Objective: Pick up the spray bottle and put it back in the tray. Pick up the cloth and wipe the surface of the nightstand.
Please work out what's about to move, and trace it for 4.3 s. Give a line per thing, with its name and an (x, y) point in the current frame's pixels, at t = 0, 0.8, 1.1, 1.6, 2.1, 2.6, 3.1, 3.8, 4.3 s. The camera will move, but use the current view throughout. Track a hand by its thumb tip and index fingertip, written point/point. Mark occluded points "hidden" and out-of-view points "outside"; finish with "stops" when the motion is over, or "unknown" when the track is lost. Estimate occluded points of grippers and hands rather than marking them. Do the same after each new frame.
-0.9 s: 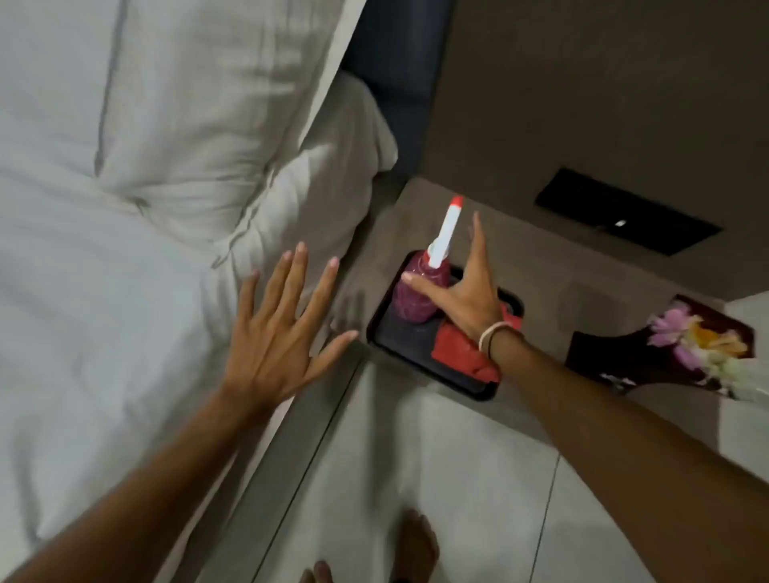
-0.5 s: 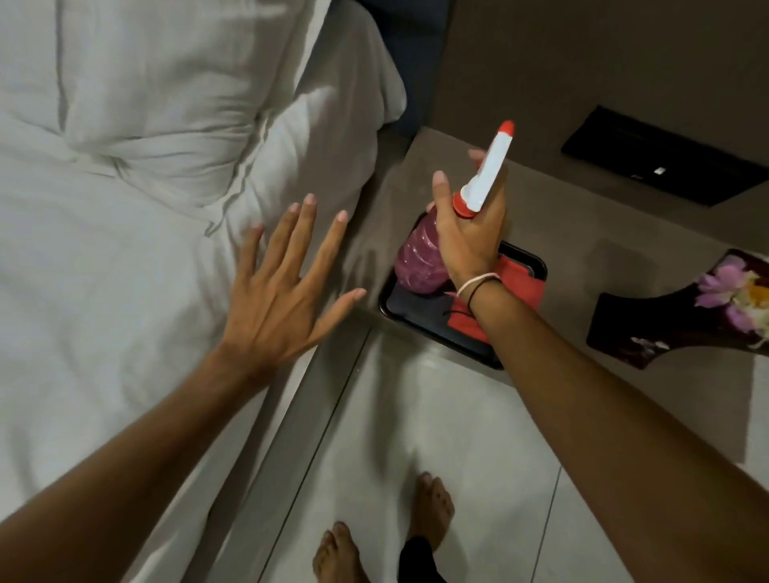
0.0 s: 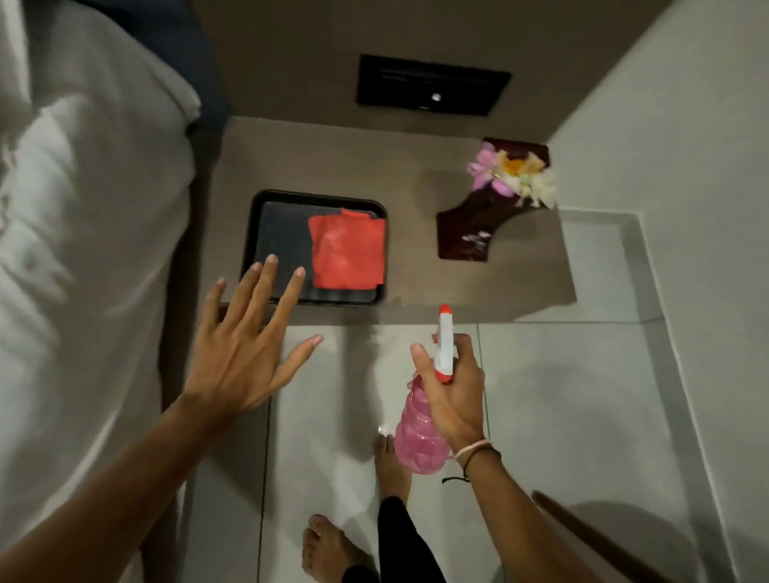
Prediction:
pink spray bottle: (428, 412) (406, 395) (292, 249) (263, 213) (270, 203) stops
red folded cloth: (348, 250) (348, 250) (348, 250) (348, 250) (348, 250) (360, 249) (451, 329) (516, 318) (584, 223)
left hand: (311, 335)/(288, 274) (295, 354)/(264, 294) (243, 351)/(201, 302) (239, 324)/(202, 282) (322, 279)/(313, 283) (351, 249)/(339, 247) (429, 300)/(424, 285) (535, 207)/(551, 154) (533, 156)/(543, 112)
right hand: (415, 347)/(431, 344) (387, 342)/(415, 316) (278, 177)/(299, 167) (217, 178)/(262, 140) (382, 265)/(396, 258) (381, 259)/(385, 260) (474, 315)/(457, 301) (524, 318)/(514, 305) (544, 251)/(570, 222)

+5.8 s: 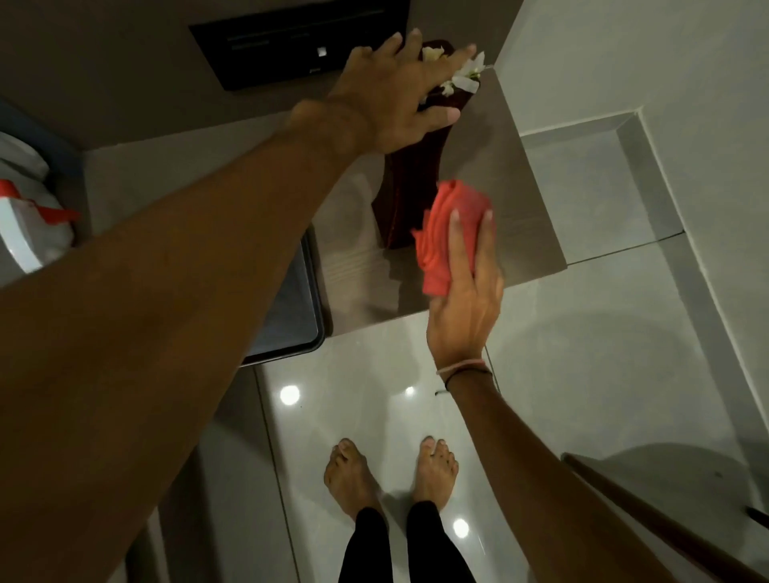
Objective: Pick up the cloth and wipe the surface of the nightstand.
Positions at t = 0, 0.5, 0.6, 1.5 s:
red folded cloth: (449, 234) (435, 300) (443, 296) (308, 280)
left hand: (451, 113)/(463, 42) (460, 146)/(474, 71) (464, 159)/(478, 81) (264, 254)/(277, 274)
right hand: (432, 266)/(464, 219) (447, 324)/(440, 273) (458, 326)/(456, 285) (316, 262)/(310, 253)

